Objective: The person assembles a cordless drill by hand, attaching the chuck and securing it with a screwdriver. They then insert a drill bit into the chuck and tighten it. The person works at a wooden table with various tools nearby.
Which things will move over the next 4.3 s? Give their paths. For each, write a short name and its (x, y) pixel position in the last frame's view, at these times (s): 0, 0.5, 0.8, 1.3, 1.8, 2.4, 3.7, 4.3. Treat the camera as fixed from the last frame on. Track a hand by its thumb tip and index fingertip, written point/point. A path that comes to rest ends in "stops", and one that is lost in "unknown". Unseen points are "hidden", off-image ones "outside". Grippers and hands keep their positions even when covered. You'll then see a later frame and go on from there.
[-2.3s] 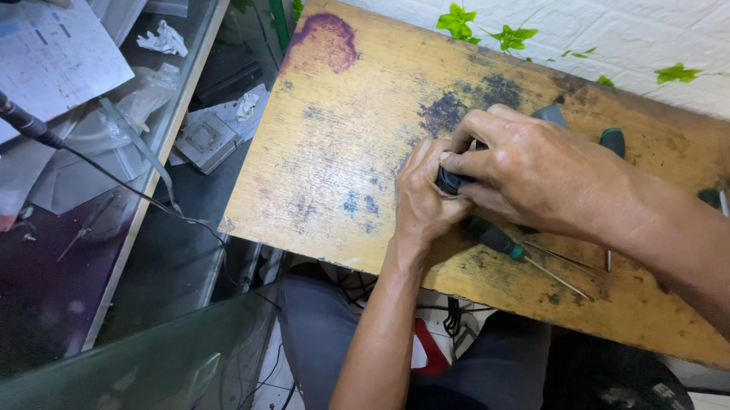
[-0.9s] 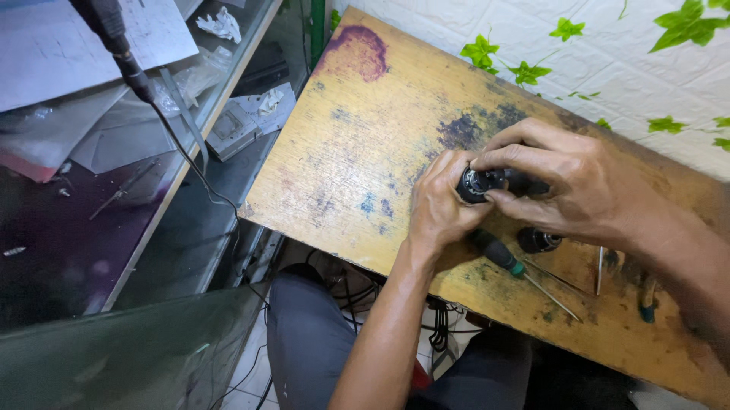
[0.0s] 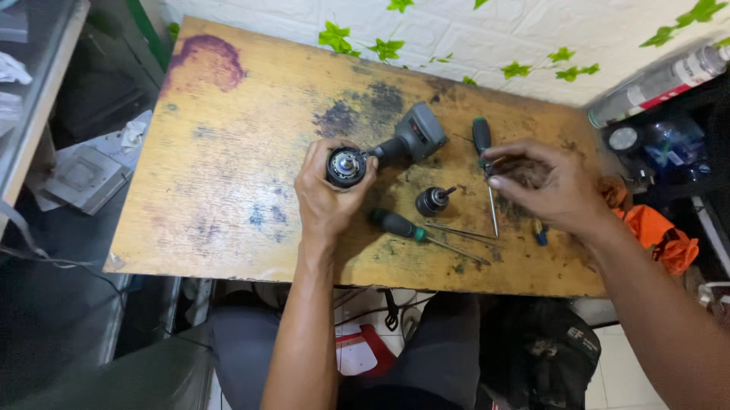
grey cordless drill body: (382, 150) (382, 155) (381, 153) (355, 174) (349, 175) (348, 177) (352, 180) (355, 177)
black plastic clutch ring: (490, 169) (462, 207) (475, 198) (357, 173) (345, 170) (346, 172) (348, 185) (347, 184)
left hand: (373, 160)/(354, 152) (376, 164)/(354, 154) (375, 163)/(354, 153) (369, 176)/(348, 157) (362, 177)/(349, 161) (360, 180)/(350, 154) (362, 181)/(355, 161) (363, 175)/(358, 161)
right hand: (491, 184)/(485, 156) (461, 217)/(460, 205) (479, 210)/(468, 190) (365, 192)/(346, 161) (350, 189)/(327, 156) (352, 196)/(329, 157) (357, 198)/(337, 168) (352, 198)/(353, 175)

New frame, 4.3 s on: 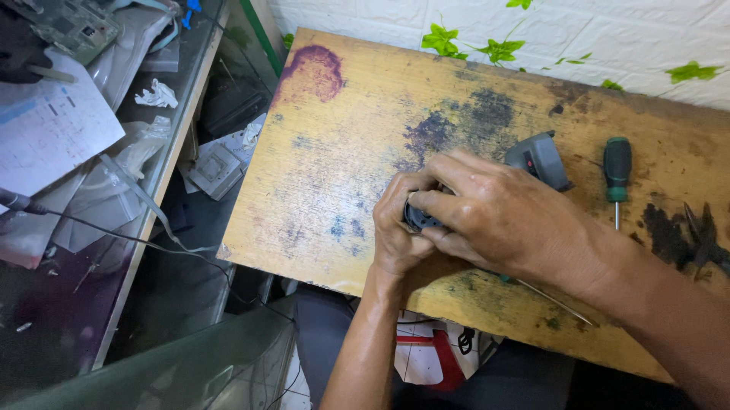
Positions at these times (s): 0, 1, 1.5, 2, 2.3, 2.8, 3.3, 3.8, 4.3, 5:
grey cordless drill body: (433, 205) (432, 199) (431, 201) (447, 189) (451, 188) (446, 199) (435, 196) (443, 193) (437, 197) (433, 198)
black plastic clutch ring: (422, 215) (420, 207) (425, 188) (484, 156) (495, 160) (470, 200) (433, 197) (438, 175) (427, 199) (428, 199)
left hand: (442, 206)/(440, 188) (439, 210)/(435, 187) (445, 205)/(432, 185) (442, 196)/(428, 179) (445, 198)/(429, 181) (463, 207)/(446, 182) (454, 202)/(438, 183) (456, 198)/(434, 185) (453, 203)/(437, 184) (443, 205)/(435, 185)
right hand: (425, 230)/(429, 207) (422, 228)/(414, 189) (423, 209)/(425, 165) (479, 177)/(492, 126) (484, 183)/(499, 134) (469, 230)/(462, 178) (440, 218)/(422, 177) (443, 199)/(414, 155) (431, 223)/(415, 180) (436, 217)/(418, 184)

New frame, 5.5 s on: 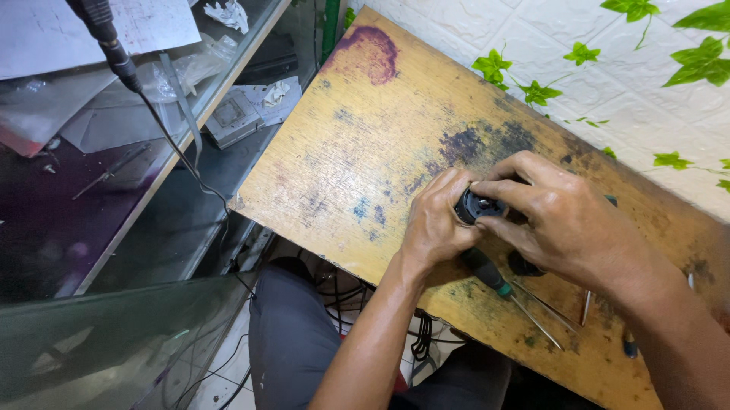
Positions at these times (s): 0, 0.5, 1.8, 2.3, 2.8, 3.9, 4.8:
right hand: (483, 222)/(472, 185) (482, 224)/(471, 192) (478, 224)/(481, 207) (474, 228)/(481, 211) (477, 229)/(470, 188) (481, 221)/(474, 208) (480, 210)/(497, 223)

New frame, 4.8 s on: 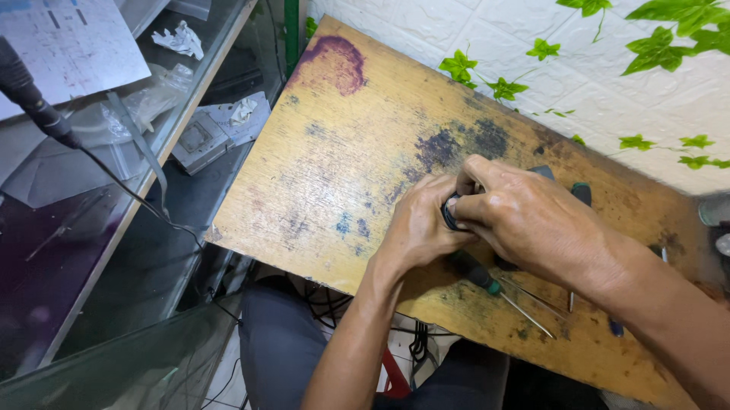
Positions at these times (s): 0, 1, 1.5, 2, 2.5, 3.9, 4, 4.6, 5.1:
grey cordless drill body: (459, 211) (448, 217) (476, 215) (481, 209) (516, 189) stops
black plastic clutch ring: (454, 212) (439, 218) (462, 216) (459, 218) (470, 221) (469, 221) (469, 220) (472, 226) (471, 227)
left hand: (477, 231)/(469, 208) (450, 213)/(465, 190) (462, 215)/(467, 199) (458, 215)/(454, 206) (470, 218)/(464, 214) (468, 218)/(458, 214) (467, 216)/(461, 213) (471, 215)/(469, 214) (469, 212)/(463, 213)
right hand: (459, 217)/(476, 228) (461, 222)/(440, 197) (486, 206)/(481, 187) (478, 211)/(469, 213) (476, 228)/(471, 231) (473, 216)/(475, 228) (473, 216)/(480, 231) (474, 230)/(482, 237) (472, 238)/(475, 229)

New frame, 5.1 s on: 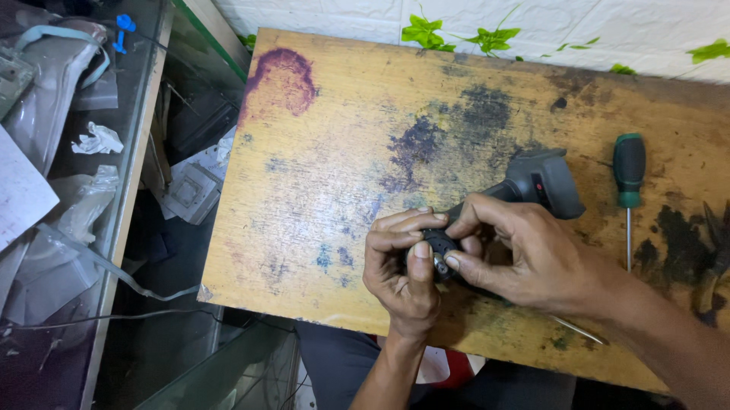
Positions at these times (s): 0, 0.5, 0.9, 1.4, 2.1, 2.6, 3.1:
grey cordless drill body: (479, 207) (479, 210) (476, 216) (479, 209) (481, 205) (474, 200) (471, 188)
black plastic clutch ring: (439, 252) (440, 254) (441, 257) (436, 261) (434, 257) (430, 252) (423, 238)
left hand: (419, 247)/(417, 244) (418, 250)/(419, 248) (421, 265)/(428, 248) (418, 269)/(428, 237) (422, 265)/(423, 245) (419, 265)/(413, 246) (410, 247)/(402, 234)
right hand: (452, 258)/(456, 244) (449, 254)/(458, 251) (453, 258)/(464, 253) (455, 262)/(463, 253) (448, 253)/(460, 252) (444, 246)/(460, 250) (431, 228)/(452, 239)

